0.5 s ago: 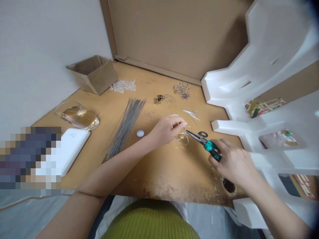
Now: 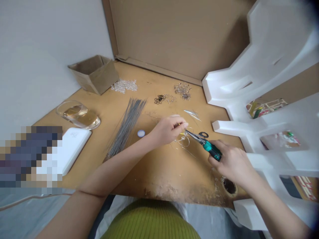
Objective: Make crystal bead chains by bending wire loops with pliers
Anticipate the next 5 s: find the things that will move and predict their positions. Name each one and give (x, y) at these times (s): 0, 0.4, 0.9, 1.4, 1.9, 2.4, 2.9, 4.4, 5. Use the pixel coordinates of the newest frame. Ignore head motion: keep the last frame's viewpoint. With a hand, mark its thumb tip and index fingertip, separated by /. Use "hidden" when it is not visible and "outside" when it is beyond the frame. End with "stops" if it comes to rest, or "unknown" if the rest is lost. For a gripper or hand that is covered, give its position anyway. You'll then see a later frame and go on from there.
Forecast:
green-handled needle-nose pliers: (207, 146) (206, 147) (206, 150) (207, 149) (209, 147) (217, 151) (213, 153) (206, 154) (206, 153)
crystal bead wire chain: (183, 138) (183, 138) (184, 138) (184, 138) (185, 137) (185, 135) (186, 144) (189, 147) (189, 148)
left hand: (187, 124)/(184, 131) (187, 124)/(185, 130) (187, 124)/(185, 131) (186, 123)/(186, 130) (187, 124)/(185, 132) (186, 116)/(186, 124) (189, 125)/(189, 134) (192, 126)/(191, 136) (192, 126)/(192, 134)
right hand: (212, 154)/(208, 144) (212, 156)/(206, 149) (210, 158)/(204, 154) (211, 158)/(204, 153) (214, 155)/(209, 148) (221, 161)/(212, 152) (219, 164)/(212, 161) (207, 164)/(200, 152) (207, 162)/(200, 152)

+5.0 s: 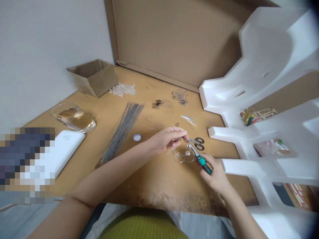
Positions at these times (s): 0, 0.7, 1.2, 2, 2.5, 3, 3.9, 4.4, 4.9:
green-handled needle-nose pliers: (200, 159) (204, 162) (206, 163) (210, 140) (211, 146) (201, 162) (207, 163) (208, 145) (210, 150)
crystal bead wire chain: (184, 153) (185, 153) (183, 154) (186, 152) (186, 152) (180, 149) (182, 149) (184, 151) (186, 154)
left hand: (187, 132)/(187, 140) (188, 133)/(188, 141) (187, 133)/(185, 141) (192, 136)/(188, 138) (189, 136)/(184, 140) (183, 132)/(181, 136) (184, 133)/(182, 137) (186, 138)/(184, 141) (192, 139)/(188, 144)
right hand: (202, 168)/(195, 158) (204, 171)/(197, 163) (205, 172)/(199, 162) (196, 142)/(198, 140) (198, 147)/(198, 144) (202, 167)/(202, 156) (201, 163)/(203, 154) (195, 146)/(196, 144) (197, 149)/(198, 148)

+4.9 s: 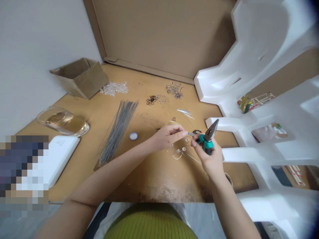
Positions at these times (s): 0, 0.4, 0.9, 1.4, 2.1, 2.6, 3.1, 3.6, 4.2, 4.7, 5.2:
green-handled needle-nose pliers: (206, 141) (206, 142) (209, 141) (217, 151) (198, 152) (213, 152) (209, 136) (213, 138) (213, 140) (212, 141) (210, 148)
crystal bead wire chain: (182, 147) (183, 152) (184, 152) (182, 146) (182, 149) (181, 148) (190, 152) (191, 157) (189, 155) (186, 153) (184, 152)
left hand: (187, 132)/(184, 137) (187, 136)/(184, 143) (188, 137)/(183, 143) (184, 129)/(182, 136) (184, 130)/(184, 136) (184, 133)/(182, 140) (188, 137)/(188, 145) (190, 143)/(186, 151) (191, 141)/(186, 144) (188, 140)/(186, 143) (186, 138)/(184, 141)
right hand: (193, 141)/(194, 140) (192, 142)/(194, 140) (197, 142)/(197, 139) (216, 157)/(213, 149) (199, 157)/(196, 150) (208, 155)/(207, 147) (197, 138)/(198, 137) (198, 140)/(199, 139) (198, 142)/(200, 140) (202, 144)/(201, 140) (214, 150)/(216, 149)

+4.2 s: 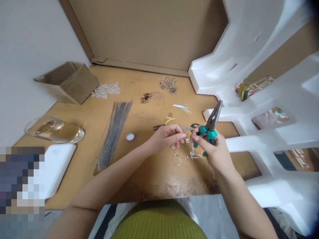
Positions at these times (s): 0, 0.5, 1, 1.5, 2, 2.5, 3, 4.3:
green-handled needle-nose pliers: (208, 132) (208, 134) (207, 141) (204, 140) (205, 142) (206, 142) (207, 140) (211, 137)
crystal bead wire chain: (185, 150) (182, 149) (180, 148) (178, 148) (178, 149) (178, 149) (180, 143) (178, 142)
left hand: (187, 136)/(182, 140) (183, 135)/(181, 138) (181, 134)/(179, 136) (180, 133)/(180, 137) (181, 134)/(181, 139) (181, 135)/(180, 137) (177, 133)/(175, 133) (174, 134)/(176, 134)
right hand: (193, 136)/(195, 134) (198, 138)/(198, 134) (211, 143)/(214, 141) (211, 142)/(211, 140) (211, 144)/(213, 142) (212, 143)/(212, 143) (210, 144)/(209, 144) (216, 138)/(217, 134)

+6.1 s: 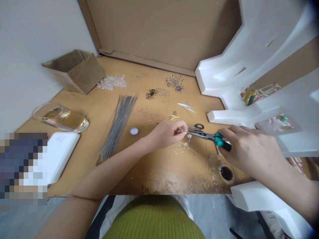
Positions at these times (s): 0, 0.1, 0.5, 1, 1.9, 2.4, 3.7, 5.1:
green-handled needle-nose pliers: (217, 139) (217, 139) (218, 140) (216, 138) (187, 140) stops
crystal bead wire chain: (184, 142) (184, 142) (184, 142) (185, 139) (179, 134) (181, 136) (178, 107) (181, 112)
left hand: (183, 133)/(184, 135) (183, 133)/(184, 134) (182, 133)/(184, 134) (183, 132)/(184, 133) (182, 125)/(180, 124) (182, 126)/(181, 127) (171, 93)/(174, 93) (180, 98)/(187, 99)
right hand: (223, 141)/(225, 139) (223, 140)/(226, 140) (223, 142)/(226, 141) (223, 140)/(226, 140) (185, 142)/(189, 137) (187, 141)/(188, 133) (189, 106)/(186, 109) (185, 130)/(186, 103)

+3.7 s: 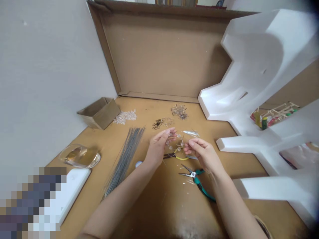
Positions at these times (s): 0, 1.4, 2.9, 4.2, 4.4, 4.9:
crystal bead wire chain: (178, 143) (179, 152) (186, 158) (190, 163) (191, 157) (191, 162)
left hand: (169, 131)/(174, 129) (175, 141)/(183, 139) (192, 173)/(190, 141) (195, 177)/(193, 142) (193, 185)/(181, 131) (195, 186)/(196, 143)
right hand: (189, 142)/(187, 143) (185, 171)/(184, 141) (192, 167)/(187, 144) (191, 164)/(189, 144) (188, 168)/(192, 143) (183, 177)/(187, 152)

